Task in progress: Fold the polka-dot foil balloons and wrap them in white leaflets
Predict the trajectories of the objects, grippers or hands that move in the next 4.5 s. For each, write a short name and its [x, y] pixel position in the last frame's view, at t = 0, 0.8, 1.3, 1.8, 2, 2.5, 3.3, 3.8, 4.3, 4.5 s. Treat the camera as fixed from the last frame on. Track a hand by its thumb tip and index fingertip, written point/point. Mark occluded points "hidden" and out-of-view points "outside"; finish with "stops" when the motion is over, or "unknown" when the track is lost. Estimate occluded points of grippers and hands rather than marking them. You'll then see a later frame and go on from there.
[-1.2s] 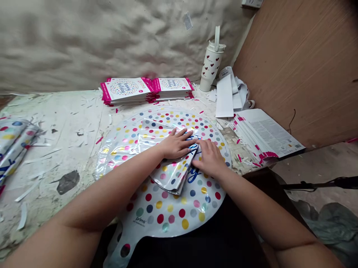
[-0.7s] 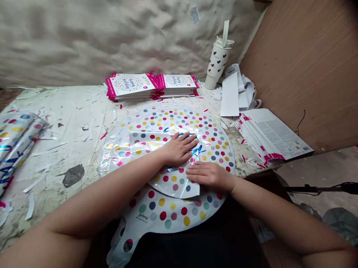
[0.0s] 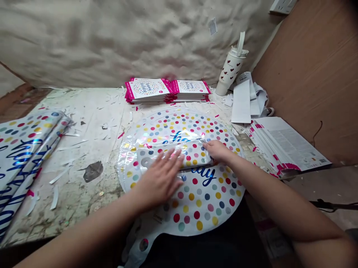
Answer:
polka-dot foil balloon: [175, 157] [187, 170] [189, 159] [183, 156] [180, 157] [173, 158] [189, 191] [231, 138] [229, 145] [227, 150]
white leaflet sleeve with pink trim: [295, 144] [295, 144] [295, 144] [295, 144] [295, 144] [290, 140] [218, 168] [207, 167] [194, 191] [193, 194]
left hand: [175, 175]/[176, 152] [180, 181]/[188, 164] [172, 173]/[173, 178] [166, 158]/[164, 160] [178, 163]/[171, 165] [165, 164]/[166, 154] [188, 182]/[196, 167] [197, 212]/[202, 187] [208, 170]/[208, 167] [208, 169]/[208, 165]
right hand: [203, 142]/[204, 150] [206, 176]/[212, 151] [199, 168]/[195, 169] [179, 163]/[181, 147] [178, 161]/[179, 145] [323, 169]/[307, 155] [203, 195]/[186, 173] [233, 143]/[233, 139] [231, 149]/[230, 147] [232, 154]/[231, 151]

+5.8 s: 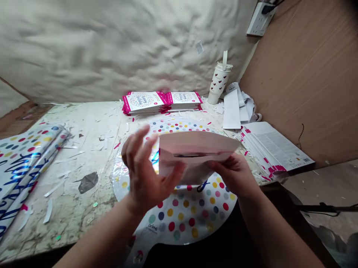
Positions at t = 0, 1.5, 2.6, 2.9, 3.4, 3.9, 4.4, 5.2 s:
white leaflet sleeve with pink trim: [196, 156] [183, 189] [163, 170] [165, 164] [167, 163] [166, 167] [158, 158] [141, 95]
left hand: [183, 163]/[167, 137] [180, 183]/[182, 199] [162, 208]/[170, 195] [163, 194]/[172, 185] [164, 198]/[172, 205] [159, 180]/[162, 183] [153, 181]/[149, 167] [146, 103]/[151, 97]
right hand: [207, 164]/[202, 157] [183, 177]/[180, 182] [187, 197]/[177, 194] [179, 183]/[181, 181] [183, 183]/[174, 176] [174, 198]/[169, 181] [221, 197]/[226, 200] [197, 154]/[194, 153]

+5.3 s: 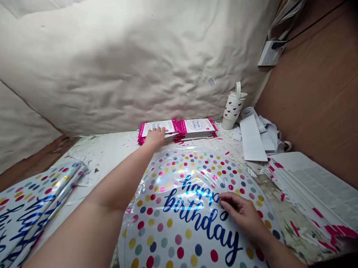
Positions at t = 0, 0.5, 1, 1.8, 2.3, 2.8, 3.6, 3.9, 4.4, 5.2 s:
polka-dot foil balloon: [199, 210] [199, 210] [199, 209] [200, 203] [195, 210] [198, 214] [198, 184] [197, 178] [194, 181] [174, 188]
left hand: [165, 135]/[166, 128] [167, 143]/[165, 125] outside outside/[142, 237] outside/[161, 249] [138, 237]/[155, 227] [142, 191]/[143, 191] [179, 238]/[177, 207] [183, 235]/[181, 205] outside/[197, 248]
right hand: [222, 202]/[217, 197] [232, 253]/[219, 220] outside outside outside/[261, 241] [274, 246]/[255, 232] [250, 190]/[255, 199] [247, 180]/[254, 177] [256, 225]/[263, 203] [139, 249]/[144, 213]

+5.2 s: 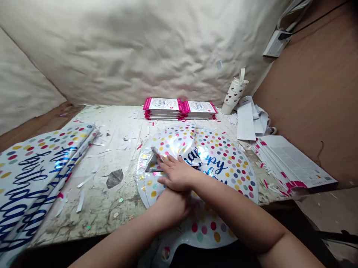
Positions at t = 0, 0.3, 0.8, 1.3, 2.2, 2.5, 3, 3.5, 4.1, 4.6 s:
polka-dot foil balloon: [176, 155] [172, 152] [174, 148] [190, 157] [185, 165] [186, 164] [185, 164] [185, 162] [191, 166] [190, 156]
left hand: [196, 200]/[196, 186] [152, 174]/[161, 169] [171, 185]/[171, 173] [156, 159]/[158, 155] [186, 185]/[183, 166] [186, 185]/[183, 166] [186, 185]/[183, 166] [184, 176]/[187, 164] [207, 166]/[201, 146] unknown
right hand: [156, 182]/[155, 164] [161, 187]/[156, 170] [177, 159]/[173, 160] [202, 172]/[192, 167] [217, 172]/[212, 161] [214, 174]/[210, 159] [212, 167]/[205, 164] [201, 174]/[194, 167] [234, 147]/[235, 144] [205, 164]/[198, 153]

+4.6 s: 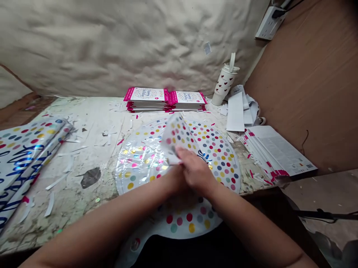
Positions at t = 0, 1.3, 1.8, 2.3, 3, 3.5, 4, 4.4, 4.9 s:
polka-dot foil balloon: [171, 153] [173, 182] [175, 179] [175, 181] [175, 181] [167, 170] [164, 173] [165, 172] [183, 184]
right hand: [187, 161]/[179, 148] [195, 187]/[186, 186] [205, 187]/[197, 186] [205, 189]/[198, 187] [207, 186]/[204, 189] [195, 153]/[200, 162] [194, 156]/[196, 158] [197, 174]/[187, 172] [203, 189]/[206, 162]

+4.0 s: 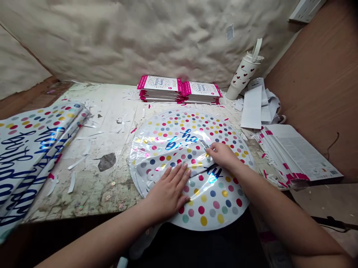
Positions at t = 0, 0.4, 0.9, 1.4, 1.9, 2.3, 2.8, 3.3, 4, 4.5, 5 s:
polka-dot foil balloon: [176, 164] [177, 163] [196, 177] [194, 185] [187, 157] [183, 155] [176, 156] [197, 189] [237, 139] [242, 142] hidden
white leaflet sleeve with pink trim: [306, 152] [306, 152] [306, 152] [306, 152] [306, 152] [306, 152] [310, 147] [223, 156] [227, 168] [192, 193] [181, 191]
left hand: [192, 197]/[194, 173] [189, 192]/[191, 170] [179, 186]/[196, 179] [175, 186]/[190, 181] [180, 162]/[172, 165] [167, 162]/[166, 163] [175, 162]/[173, 147] [184, 184]/[189, 164] [210, 171]/[212, 171] [189, 192]/[194, 179] [200, 172]/[201, 170]
right hand: [206, 150]/[208, 152] [209, 168]/[200, 165] [215, 183]/[222, 157] [210, 186]/[200, 184] [195, 150]/[194, 146] [183, 161]/[182, 147] [282, 159]/[297, 148] [218, 176]/[215, 162] [235, 146]/[233, 141] [245, 146]/[242, 141] unknown

